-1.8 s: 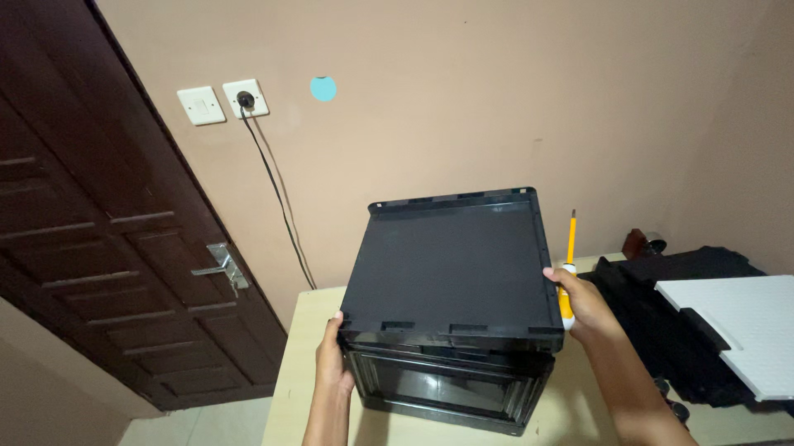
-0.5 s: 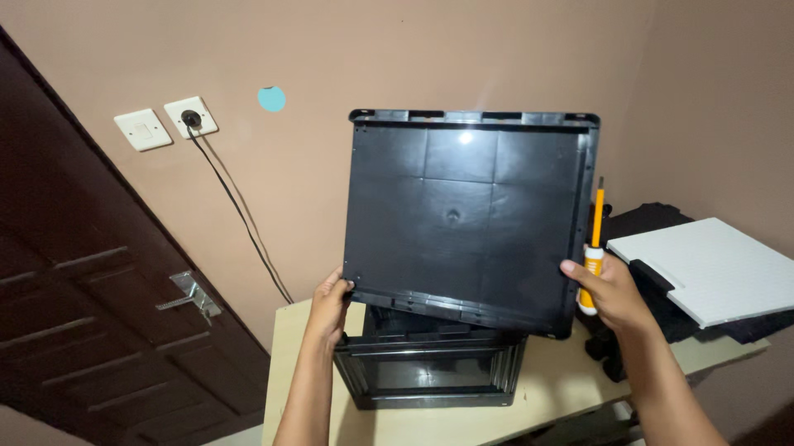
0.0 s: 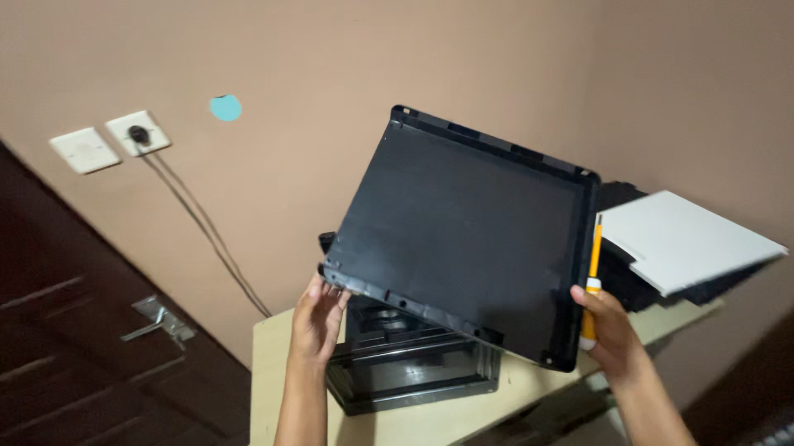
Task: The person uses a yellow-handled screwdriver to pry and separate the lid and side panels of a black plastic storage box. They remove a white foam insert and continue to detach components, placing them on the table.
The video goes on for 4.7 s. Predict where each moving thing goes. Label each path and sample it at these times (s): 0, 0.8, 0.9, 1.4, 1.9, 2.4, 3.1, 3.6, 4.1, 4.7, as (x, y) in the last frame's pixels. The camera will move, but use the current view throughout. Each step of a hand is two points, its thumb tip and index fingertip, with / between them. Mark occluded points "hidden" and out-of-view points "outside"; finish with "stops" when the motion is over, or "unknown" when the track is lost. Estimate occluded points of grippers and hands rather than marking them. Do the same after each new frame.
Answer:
black plastic lid panel: (462, 235) (698, 252) (700, 255) (673, 264) (675, 262) (676, 258) (679, 259) (663, 239) stops
yellow-handled screwdriver: (593, 287) (787, 335) (788, 330) (763, 320) (778, 313) (767, 316) (782, 330) (647, 314) (515, 247) (485, 248)
black plastic storage box: (409, 353) (409, 353) (409, 353) (409, 353) (409, 353) (409, 353) (409, 353) (409, 353) (409, 353) (411, 323)
left hand: (313, 287)/(335, 257) (497, 361)/(475, 318) (495, 361)/(473, 321) (471, 367)/(444, 334) (455, 369)/(425, 339) (457, 375)/(427, 341) (456, 378)/(428, 338) (476, 369)/(445, 327) (449, 356)/(371, 365) (422, 334)/(367, 378)
right hand: (576, 292)/(556, 294) (758, 312)/(765, 323) (759, 311)/(765, 321) (733, 304)/(744, 314) (740, 294)/(751, 309) (732, 295)/(743, 312) (751, 301)/(760, 320) (616, 308)/(619, 307) (493, 252)/(505, 254) (467, 262)/(478, 257)

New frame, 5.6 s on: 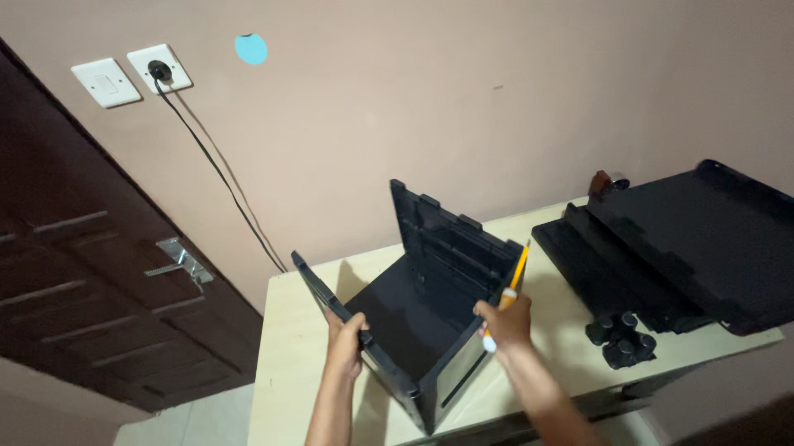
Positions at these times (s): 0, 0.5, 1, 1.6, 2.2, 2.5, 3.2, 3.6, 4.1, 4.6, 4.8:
yellow-handled screwdriver: (509, 296) (468, 346) (460, 361) (520, 308) (507, 316) (488, 316) (486, 317) (487, 319) (488, 321) (507, 304) (551, 284)
black plastic storage box: (412, 317) (396, 316) (392, 315) (395, 309) (400, 317) (400, 308) (399, 316) stops
left hand: (363, 317)/(343, 298) (332, 296)/(332, 269) (328, 290)/(331, 273) (334, 357)/(318, 323) (347, 374)/(327, 348) (345, 373)/(339, 346) (344, 374)/(333, 363) stops
right hand: (475, 308)/(495, 301) (430, 336)/(470, 336) (424, 339)/(471, 343) (500, 322)/(512, 290) (495, 330)/(492, 307) (490, 327)/(481, 313) (483, 330)/(480, 316) (483, 333)/(480, 319) (484, 333)/(478, 319) (496, 313)/(491, 298) (534, 293)/(537, 291)

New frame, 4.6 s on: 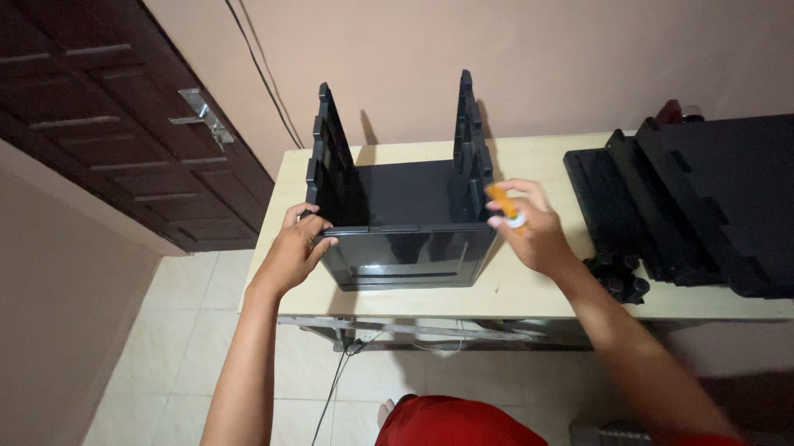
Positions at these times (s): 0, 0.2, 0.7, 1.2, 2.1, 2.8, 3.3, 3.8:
yellow-handled screwdriver: (512, 214) (570, 213) (565, 261) (561, 262) (556, 277) stops
left hand: (336, 243)/(328, 233) (337, 244)/(330, 233) (339, 240)/(331, 232) (338, 242)/(330, 234) (336, 242)/(327, 234) (337, 241)/(330, 229) (343, 241)/(340, 222) (349, 236)/(349, 214)
right hand: (498, 222)/(498, 206) (548, 219)/(553, 218) (561, 271)/(569, 262) (559, 271)/(566, 267) (502, 239)/(513, 197) (462, 234)/(466, 223) (463, 232)/(474, 223) (473, 223)/(482, 216)

